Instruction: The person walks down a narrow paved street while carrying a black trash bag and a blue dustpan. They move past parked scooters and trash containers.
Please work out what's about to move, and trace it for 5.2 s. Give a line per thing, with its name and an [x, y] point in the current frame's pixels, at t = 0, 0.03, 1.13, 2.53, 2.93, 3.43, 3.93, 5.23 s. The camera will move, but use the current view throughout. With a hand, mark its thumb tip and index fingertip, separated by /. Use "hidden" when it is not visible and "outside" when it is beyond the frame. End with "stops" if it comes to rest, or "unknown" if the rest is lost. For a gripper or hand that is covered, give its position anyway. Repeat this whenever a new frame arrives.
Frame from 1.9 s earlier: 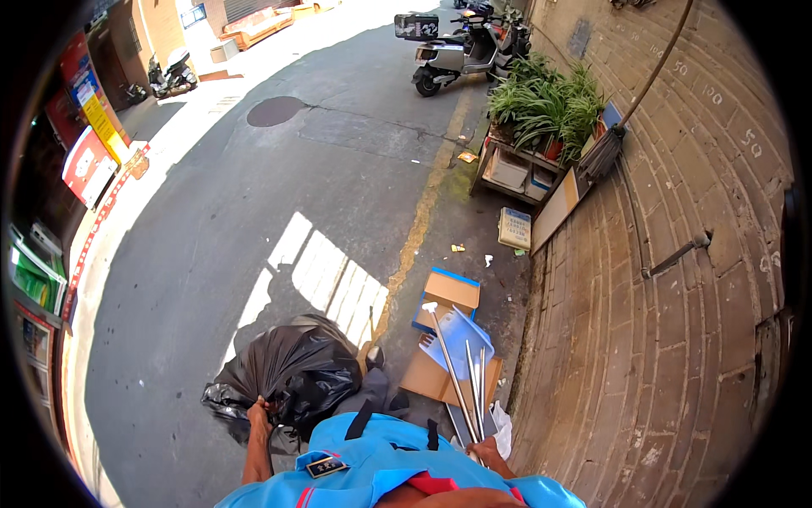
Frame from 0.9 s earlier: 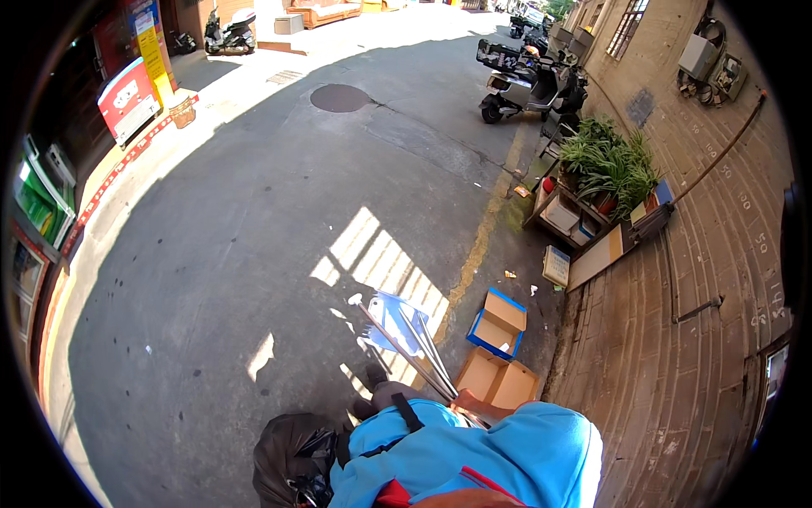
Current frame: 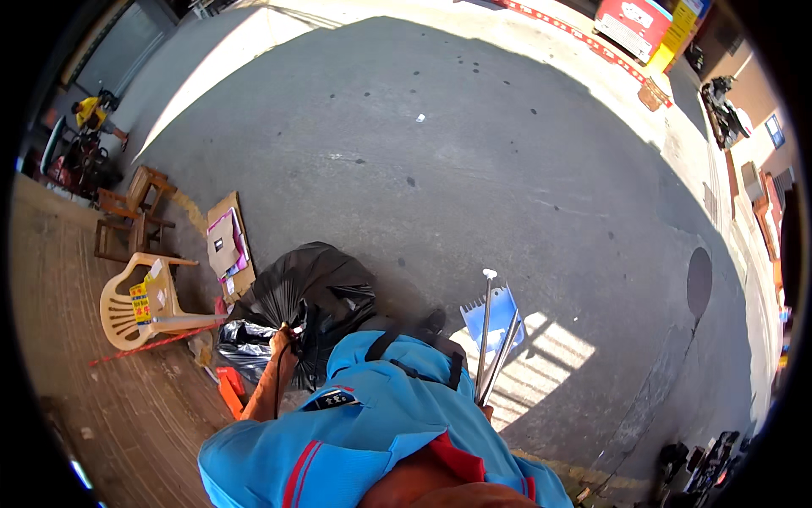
black trash bag: [304, 302] [301, 303] [290, 284] [203, 175] [198, 166] [171, 142] [169, 136] [162, 109]
blue dustpan with metal poles: [494, 334] [496, 327] [409, 138] [291, 92] [275, 94] [240, 84] [218, 83] [203, 66]
left hand: [283, 326]/[287, 332] [287, 324]/[291, 329] [292, 303]/[297, 299] [196, 189]/[199, 185] [186, 183]/[188, 179] [166, 151]/[169, 147] [163, 146]/[164, 142] [156, 114]/[156, 112]
right hand: [476, 399]/[477, 402] [482, 394]/[483, 397] [465, 177]/[468, 177] [318, 100]/[319, 102] [290, 105]/[293, 107] [258, 85]/[260, 84] [232, 78]/[233, 77] [209, 63]/[210, 63]

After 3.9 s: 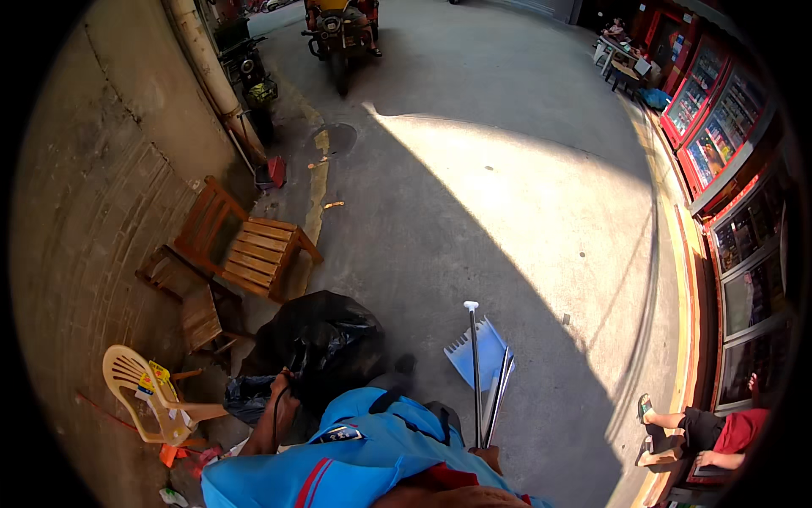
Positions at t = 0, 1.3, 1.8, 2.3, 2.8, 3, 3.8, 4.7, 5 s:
black trash bag: [315, 347] [411, 181] [427, 141] [441, 104] [458, 71] [458, 66] [468, 51] [474, 26] [471, 20]
blue dustpan with metal poles: [483, 366] [546, 200] [542, 164] [546, 121] [543, 99] [539, 99] [538, 62] [527, 45] [518, 34]
left hand: [283, 364]/[287, 370] [383, 189]/[386, 189] [406, 139]/[411, 144] [423, 104]/[429, 107] [443, 69]/[447, 71] [446, 63]/[450, 66] [456, 47]/[459, 48] [474, 26]/[477, 27] [474, 21]/[476, 21]
right hand: [470, 449]/[472, 453] [550, 246]/[550, 252] [547, 198]/[549, 203] [557, 145]/[559, 148] [549, 116]/[549, 118] [540, 114]/[541, 115] [545, 72]/[546, 74] [534, 50]/[535, 51] [530, 41]/[531, 41]

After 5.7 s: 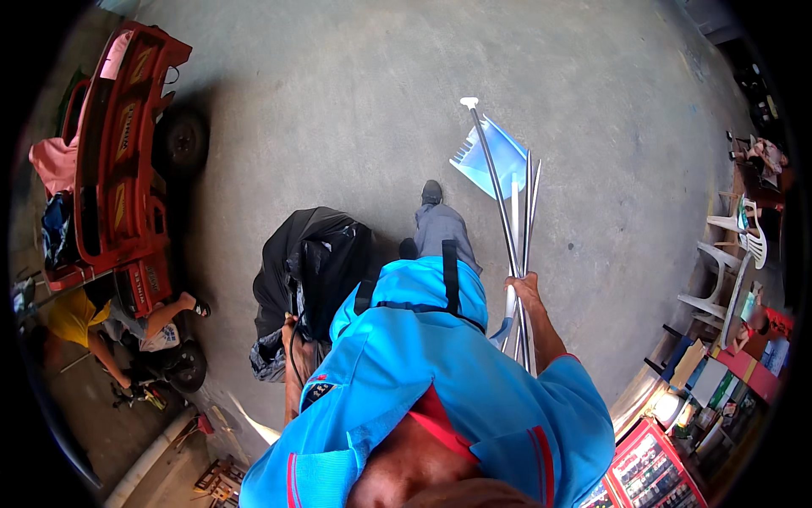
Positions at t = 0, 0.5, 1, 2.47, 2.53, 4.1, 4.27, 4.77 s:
black trash bag: [311, 273] [269, 149] [311, 16] outside outside outside outside outside
blue dustpan with metal poles: [502, 184] [459, 49] outside outside outside outside outside outside
left hand: [287, 318]/[292, 322] [254, 194]/[256, 194] [288, 37]/[291, 31] outside outside outside outside outside
right hand: [509, 282]/[511, 286] [494, 120]/[497, 124] [486, 12]/[489, 14] outside outside outside outside outside

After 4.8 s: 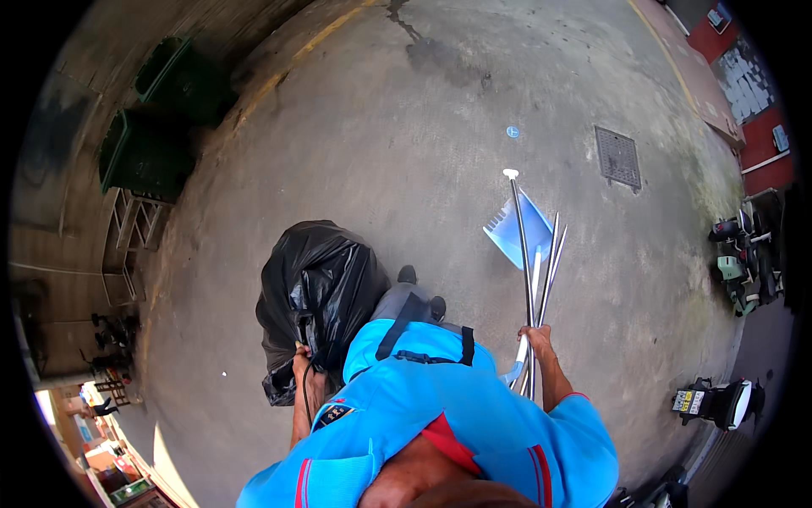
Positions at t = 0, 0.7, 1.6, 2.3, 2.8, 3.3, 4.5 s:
black trash bag: [317, 292] [365, 131] [404, 3] outside outside outside outside
blue dustpan with metal poles: [527, 249] [535, 151] [525, 20] outside outside outside outside
left hand: [299, 344]/[304, 349] [341, 148]/[352, 155] [388, 9]/[391, 7] outside outside outside outside
right hand: [522, 332]/[521, 334] [526, 215]/[527, 218] [530, 45]/[531, 48] outside outside outside outside

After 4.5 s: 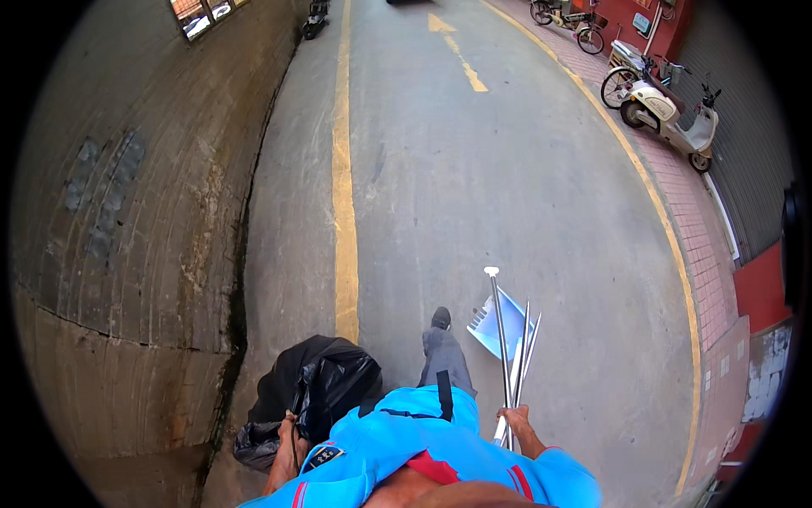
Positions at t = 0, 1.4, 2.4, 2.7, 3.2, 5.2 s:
black trash bag: [315, 391] [299, 134] [308, 67] [318, 42] [338, 23] outside
blue dustpan with metal poles: [506, 340] [421, 101] [397, 53] [398, 37] [405, 21] outside
left hand: [289, 412]/[298, 418] [283, 142]/[285, 145] [295, 68]/[300, 69] [309, 43]/[314, 42] [327, 23]/[329, 22] outside
right hand: [499, 411]/[501, 415] [425, 128]/[427, 131] [397, 62]/[398, 63] [400, 42]/[400, 43] [408, 24]/[409, 25] outside

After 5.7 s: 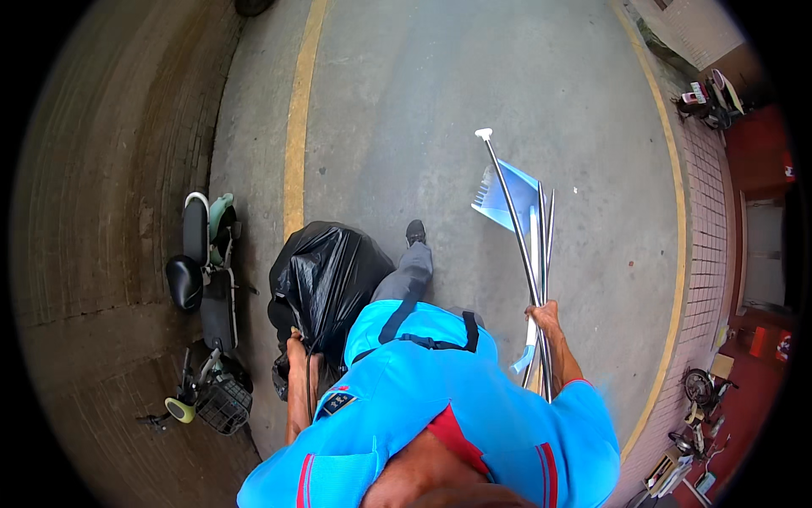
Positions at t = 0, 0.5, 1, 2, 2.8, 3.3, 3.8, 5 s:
black trash bag: [326, 286] [317, 179] [331, 42] outside outside outside outside outside
blue dustpan with metal poles: [519, 216] [500, 131] [480, 25] outside outside outside outside outside
left hand: [299, 334]/[311, 327] [287, 210]/[292, 209] [311, 67]/[315, 62] outside outside outside outside outside
right hand: [527, 309]/[529, 313] [511, 208]/[512, 211] [503, 64]/[505, 67] outside outside outside outside outside

